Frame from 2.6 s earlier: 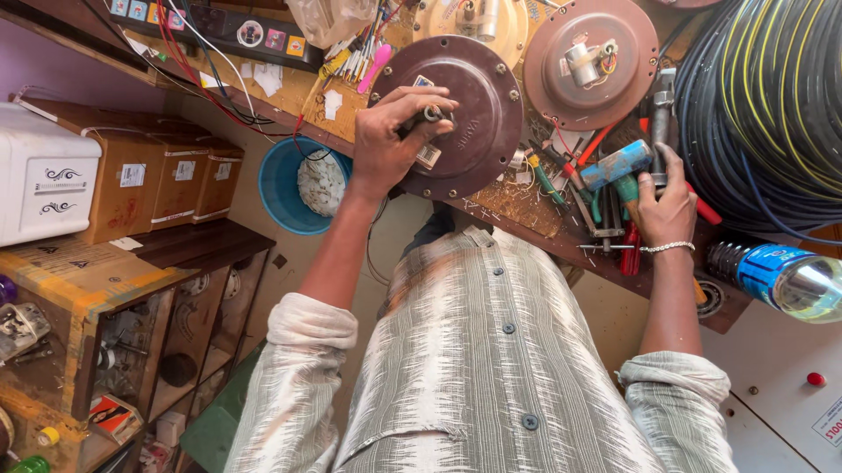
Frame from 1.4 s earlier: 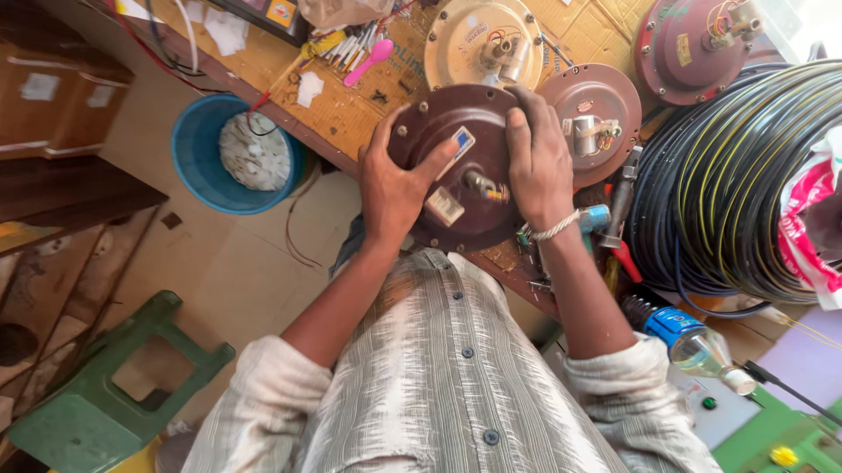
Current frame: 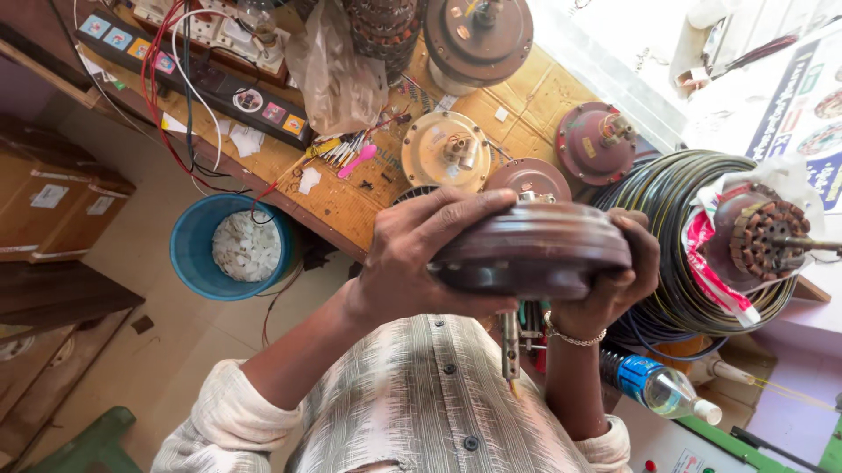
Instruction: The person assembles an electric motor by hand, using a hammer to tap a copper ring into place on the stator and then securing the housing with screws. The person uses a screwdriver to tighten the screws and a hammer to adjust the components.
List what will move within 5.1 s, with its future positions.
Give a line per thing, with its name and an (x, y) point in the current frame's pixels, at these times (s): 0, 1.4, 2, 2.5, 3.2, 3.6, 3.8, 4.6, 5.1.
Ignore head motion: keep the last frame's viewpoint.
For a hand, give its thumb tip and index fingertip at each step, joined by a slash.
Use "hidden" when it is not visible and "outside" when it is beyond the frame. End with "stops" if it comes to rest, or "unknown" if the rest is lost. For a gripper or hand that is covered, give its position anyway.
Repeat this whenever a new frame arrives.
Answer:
dark maroon fan motor housing: (529, 252) (441, 168) (424, 168) (430, 158) (457, 148) (468, 146) (468, 144) (486, 138) (489, 135)
left hand: (518, 294)/(506, 184) (445, 135)/(426, 155) (439, 141)/(428, 146) (426, 140)/(423, 151) (428, 147)/(423, 160) (433, 142)/(423, 154) (432, 142)/(422, 148) stops
right hand: (631, 270)/(623, 213) (500, 165)/(488, 164) (478, 174)/(475, 165) (441, 201)/(433, 183) (517, 216)/(509, 220) (439, 209)/(429, 180) (426, 207)/(433, 189) (438, 209)/(438, 187) (429, 207)/(437, 182)

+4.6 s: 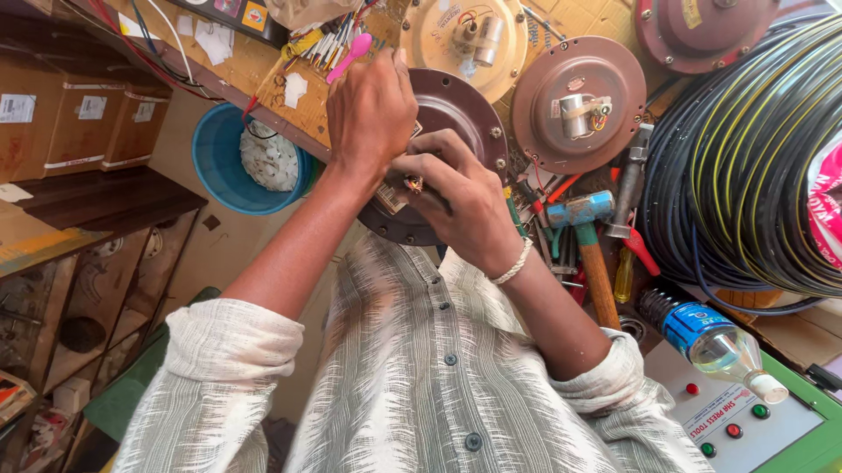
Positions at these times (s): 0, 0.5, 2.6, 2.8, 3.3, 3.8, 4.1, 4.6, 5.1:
dark maroon fan motor housing: (424, 158) (412, 177) hidden hidden hidden (549, 177) stops
small white capacitor with wires: hidden hidden (507, 187) (490, 193) hidden hidden hidden hidden hidden
right hand: (408, 194)/(401, 165) (393, 195)/(398, 160) (501, 186)/(511, 168) (489, 201)/(481, 164) (493, 198)/(499, 170) (573, 213)/(599, 201) (615, 269)/(622, 259) (614, 272)/(614, 263) (628, 276)/(622, 270)

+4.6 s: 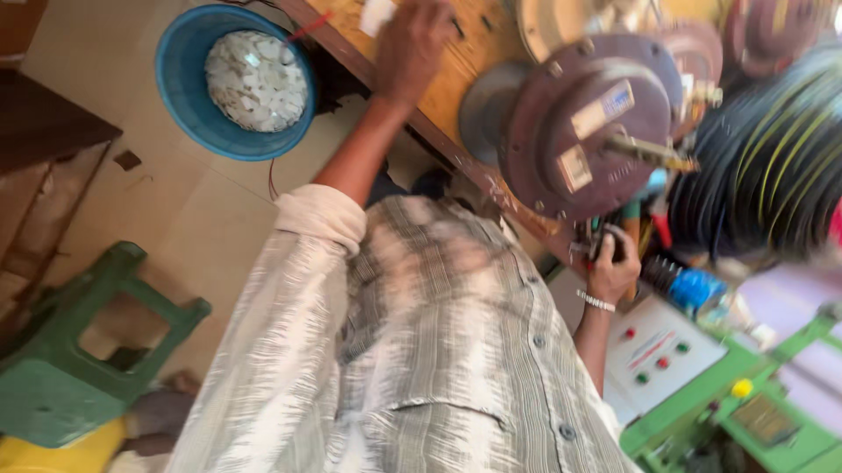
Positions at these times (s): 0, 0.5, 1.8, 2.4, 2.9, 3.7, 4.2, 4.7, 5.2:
dark maroon fan motor housing: (592, 129) (592, 129) (592, 129) (592, 129) (592, 129) (592, 129) (592, 129) (571, 141) (559, 134)
blue-headed hammer with wooden handle: (631, 217) (631, 217) (631, 217) (631, 217) (631, 217) (674, 206) (661, 217) (706, 325) (401, 257)
small dark screw: hidden (461, 131) (549, 150) (528, 137) (514, 118) (504, 114) hidden hidden hidden
left hand: (446, 31)/(447, 24) (505, 119)/(505, 104) (556, 156)/(548, 138) (533, 146)/(538, 121) (521, 124)/(506, 115) (512, 117)/(494, 115) (515, 152)/(513, 96) (519, 170)/(467, 77) (529, 155)/(497, 70)
right hand: (609, 235)/(609, 227) (613, 240)/(606, 234) (601, 231)/(590, 229) (607, 233)/(598, 229) (658, 224)/(650, 218) (651, 203)/(659, 205) (628, 201)/(669, 189) (749, 290)/(724, 267) (562, 139)/(550, 76)

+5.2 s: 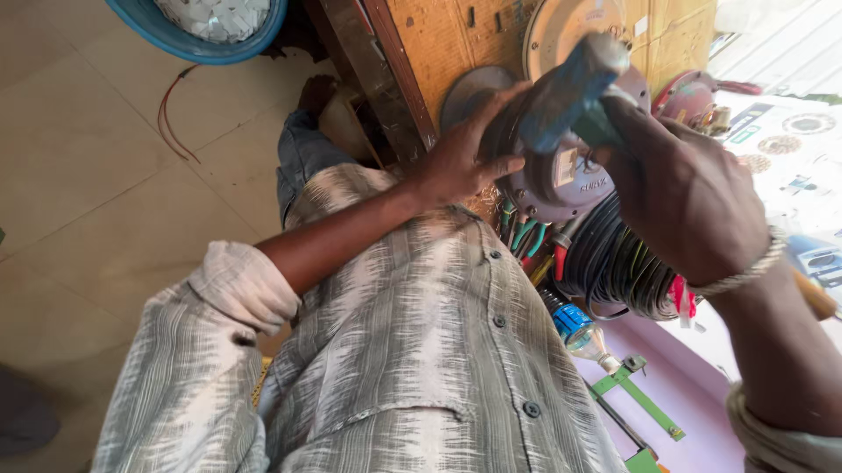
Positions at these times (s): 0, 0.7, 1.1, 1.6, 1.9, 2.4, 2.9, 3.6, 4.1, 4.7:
dark maroon fan motor housing: (566, 151) (584, 149) (591, 137) (599, 136) (600, 177) (600, 177) (600, 177) (561, 175) (551, 161) (555, 153)
blue-headed hammer with wooden handle: (605, 125) (631, 119) (638, 146) (641, 282) (543, 304) (555, 284) (542, 283) (565, 283) (606, 212) (598, 189)
left hand: (527, 164)/(526, 83) (524, 167)/(521, 83) (527, 162)/(525, 79) (528, 136)/(521, 124) (500, 108)/(494, 74) (480, 54)/(486, 41) (637, 115)/(647, 103) (626, 116)/(638, 104) (604, 89)/(615, 105) (598, 87)/(615, 91)
right hand: (602, 140)/(607, 87) (630, 144)/(627, 97) (627, 163)/(629, 119) (633, 289)/(634, 270) (545, 305)/(531, 306) (558, 281)/(549, 278) (533, 284)/(528, 281) (557, 283)/(552, 275) (618, 211)/(596, 209) (577, 260)/(572, 252)

